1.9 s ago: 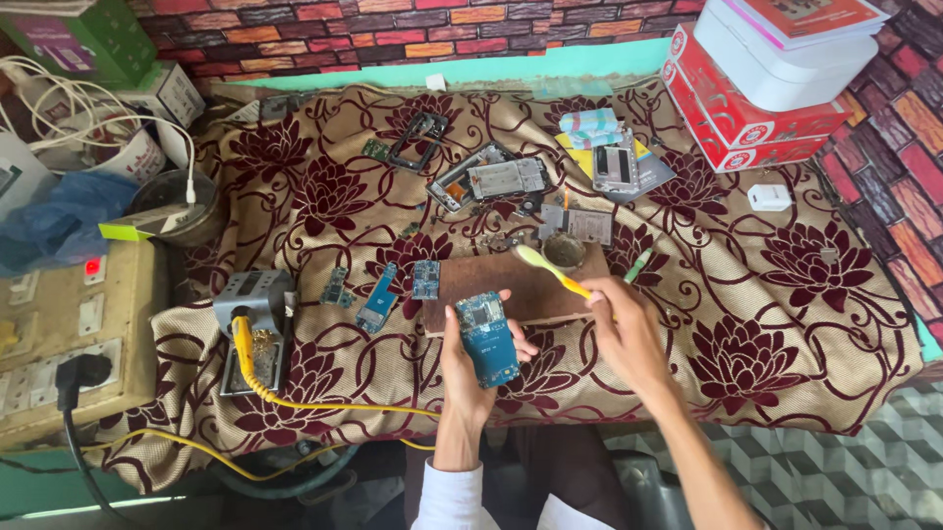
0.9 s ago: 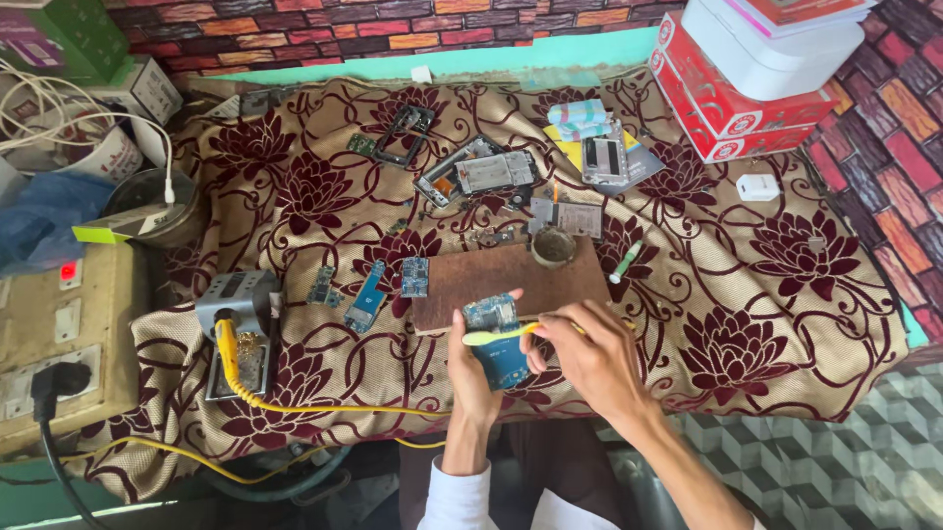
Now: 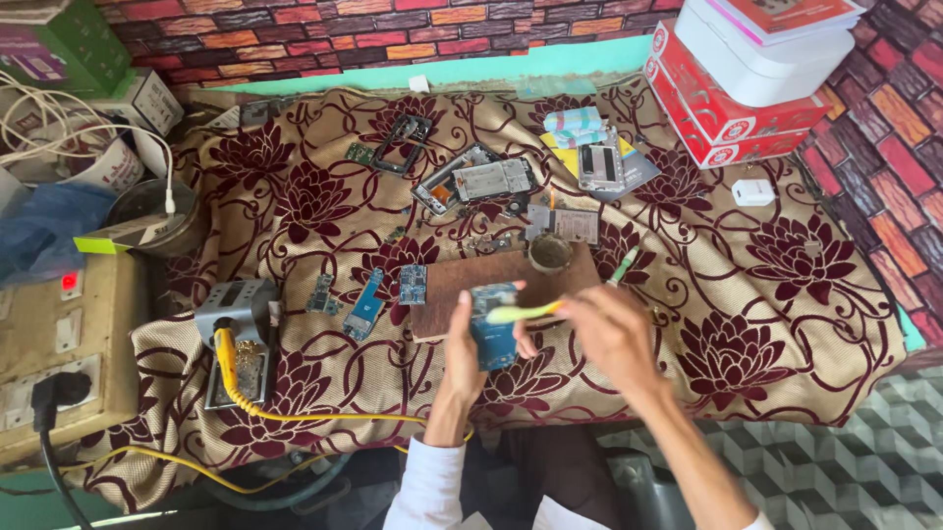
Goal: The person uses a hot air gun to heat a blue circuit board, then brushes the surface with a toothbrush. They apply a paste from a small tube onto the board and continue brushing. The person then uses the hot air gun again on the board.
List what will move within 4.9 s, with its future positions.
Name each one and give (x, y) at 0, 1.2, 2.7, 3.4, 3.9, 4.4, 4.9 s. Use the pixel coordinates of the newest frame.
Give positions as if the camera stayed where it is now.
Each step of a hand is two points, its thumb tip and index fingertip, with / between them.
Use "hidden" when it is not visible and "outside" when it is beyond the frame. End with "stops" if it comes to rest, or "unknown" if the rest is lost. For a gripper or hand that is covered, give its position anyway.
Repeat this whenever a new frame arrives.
yellow toothbrush: (554, 308) (551, 299) (559, 314) (529, 322) (649, 292) (550, 297) (552, 302)
right hand: (570, 313)/(560, 308) (571, 305)/(560, 295) (570, 323)/(562, 315) (552, 323)/(544, 316) (664, 304)/(667, 284) (569, 293)/(574, 282) (615, 272)/(624, 255)

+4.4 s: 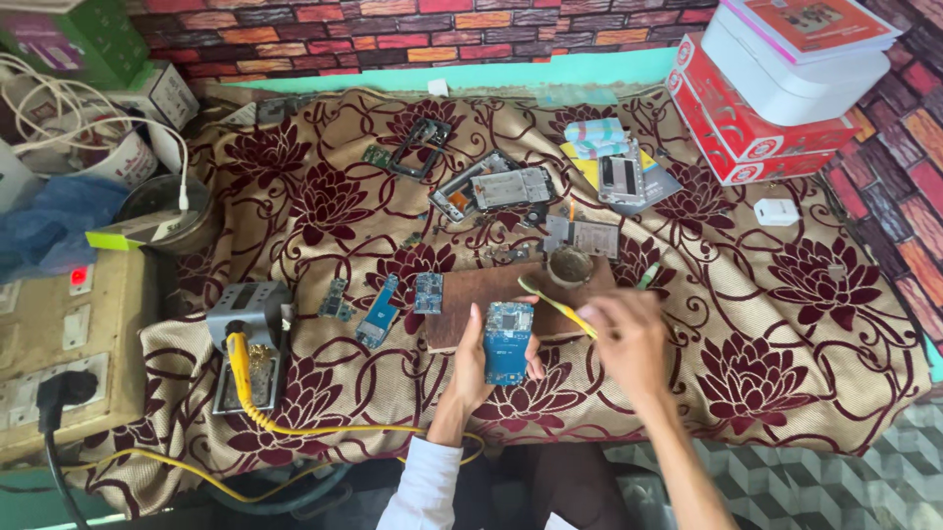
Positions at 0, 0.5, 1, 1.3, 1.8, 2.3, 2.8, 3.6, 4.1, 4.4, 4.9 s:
blue circuit board: (507, 343) (504, 343) (503, 338) (505, 338) (496, 347) (493, 351) (492, 347) stops
green and white screwdriver: (644, 283) (638, 284) (678, 306) (550, 368) (518, 369) (521, 361) (508, 371) (505, 371) (515, 363) (520, 359) (510, 365)
left hand: (470, 303)/(534, 298) (466, 304)/(534, 300) (468, 303)/(525, 289) (477, 305)/(517, 285) (464, 303)/(504, 308) (472, 305)/(506, 314) (462, 303)/(501, 309) (457, 302)/(492, 307) (457, 302)/(497, 307) (453, 303)/(493, 306) (453, 303)/(489, 307)
right hand: (589, 309)/(593, 299) (633, 289)/(643, 272) (677, 326)/(672, 304) (542, 373)/(546, 371) (514, 374)/(517, 371) (525, 380)/(523, 342) (500, 381)/(507, 363) (491, 372)/(492, 386) (516, 368)/(519, 358) (517, 363)/(521, 358) (506, 366)/(510, 366)

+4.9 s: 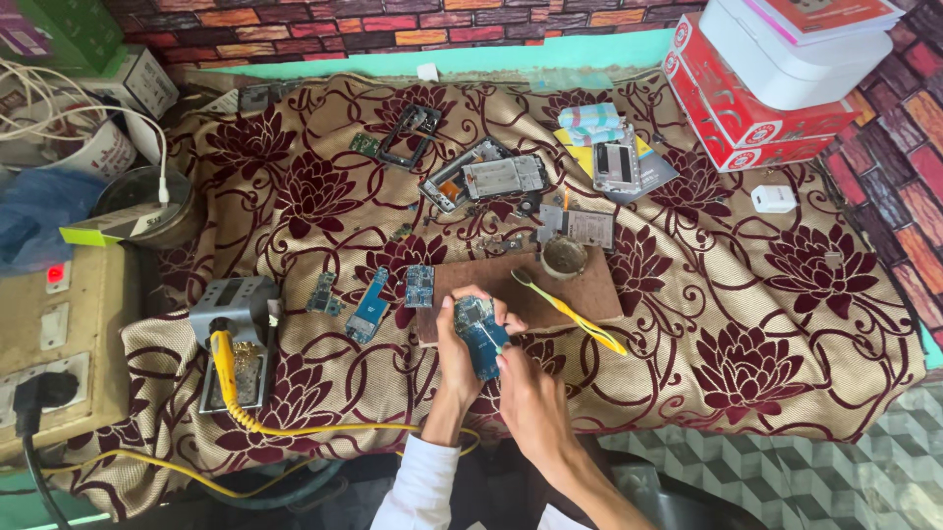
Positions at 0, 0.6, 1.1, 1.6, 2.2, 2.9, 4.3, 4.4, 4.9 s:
blue circuit board: (482, 337) (493, 340) (497, 345) (493, 341) (496, 343) stops
green and white screwdriver: (505, 359) (546, 343) (540, 338) (549, 332) (591, 317) (569, 274) (579, 301) (583, 316) (564, 341)
left hand: (446, 296)/(483, 299) (455, 297)/(505, 294) (466, 298)/(523, 303) (461, 296)/(519, 300) (454, 299)/(521, 301) (467, 298)/(523, 304) (474, 299)/(527, 310) (479, 300)/(527, 309) (485, 301)/(526, 311)
right hand: (501, 359)/(506, 359) (538, 345)/(531, 328) (546, 353)/(528, 340) (540, 340)/(547, 328) (578, 318)/(572, 311) (561, 281)/(593, 254) (567, 303)/(606, 290) (568, 315)/(612, 312) (551, 338)/(594, 343)

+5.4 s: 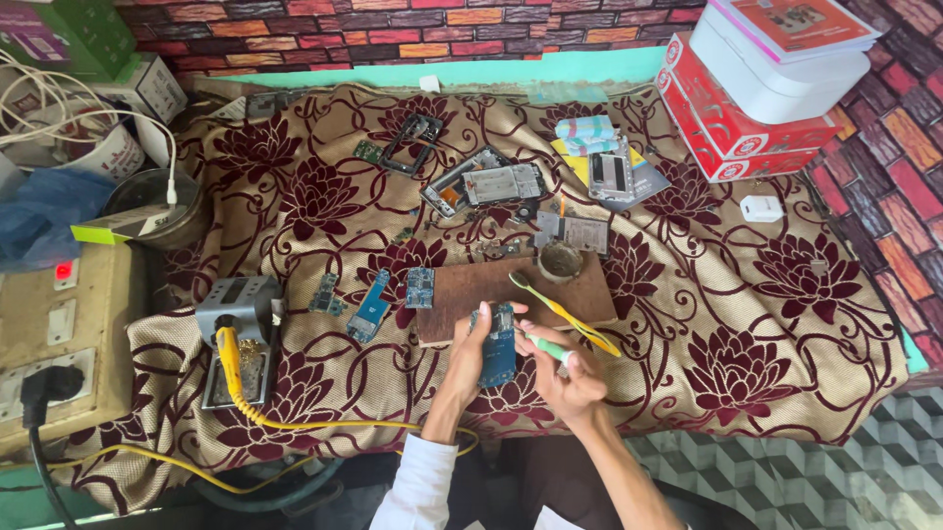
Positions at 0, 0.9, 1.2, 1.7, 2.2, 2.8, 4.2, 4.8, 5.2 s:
green and white screwdriver: (547, 346) (546, 355) (536, 365) (548, 333) (549, 312) (560, 303) (543, 328) (540, 330) (548, 340)
left hand: (483, 302)/(523, 311) (476, 301)/(523, 303) (462, 301)/(522, 307) (467, 302)/(523, 314) (472, 305)/(524, 327) (472, 304)/(531, 317) (475, 303)/(516, 334) (472, 304)/(515, 330) (473, 304)/(526, 321)
right hand: (536, 344)/(536, 323) (533, 348)/(571, 362) (532, 357)/(528, 336) (525, 336)/(524, 327) (535, 316)/(527, 307) (545, 310)/(586, 299) (524, 329)/(522, 314) (521, 333)/(523, 322) (527, 344)/(524, 330)

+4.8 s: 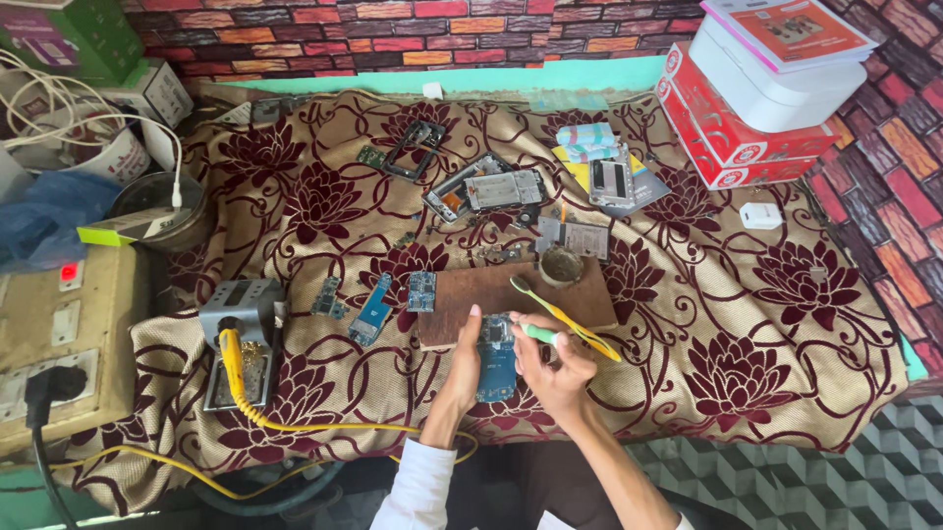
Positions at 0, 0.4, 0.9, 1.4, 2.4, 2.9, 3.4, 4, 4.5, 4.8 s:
green and white screwdriver: (539, 334) (547, 344) (542, 335) (517, 370) (515, 313) (538, 336) (517, 293) (528, 334) (499, 357) (536, 360)
left hand: (472, 308)/(514, 335) (473, 308)/(526, 325) (476, 307)/(516, 336) (476, 306)/(523, 322) (472, 307)/(515, 343) (470, 306)/(514, 332) (477, 309)/(516, 342) (469, 305)/(511, 315) (469, 307)/(520, 319) (468, 308)/(518, 319)
right hand: (521, 336)/(523, 326) (526, 348)/(524, 333) (523, 336)/(523, 328) (524, 363)/(512, 346) (507, 325)/(508, 314) (514, 335)/(513, 317) (506, 311)/(528, 271) (512, 334)/(551, 336) (496, 356)/(503, 355) (513, 346)/(529, 346)

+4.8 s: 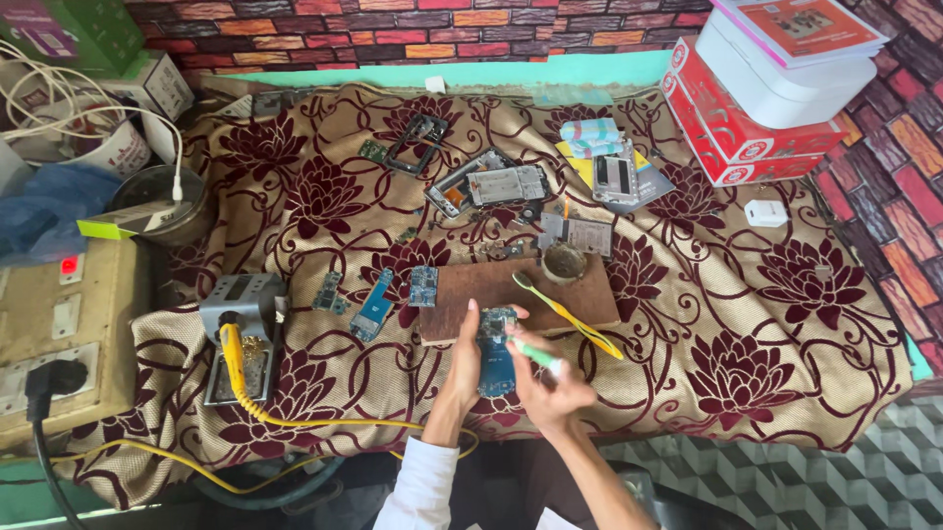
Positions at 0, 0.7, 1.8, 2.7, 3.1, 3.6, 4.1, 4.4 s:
green and white screwdriver: (538, 356) (548, 328) (537, 307) (529, 366) (554, 339) (555, 339) (552, 361) (525, 367)
right hand: (514, 342)/(530, 342) (521, 328)/(574, 322) (518, 323)/(562, 289) (510, 354)/(517, 343) (525, 341)/(577, 333) (526, 342)/(578, 333) (520, 352)/(567, 355) (512, 363)/(542, 372)

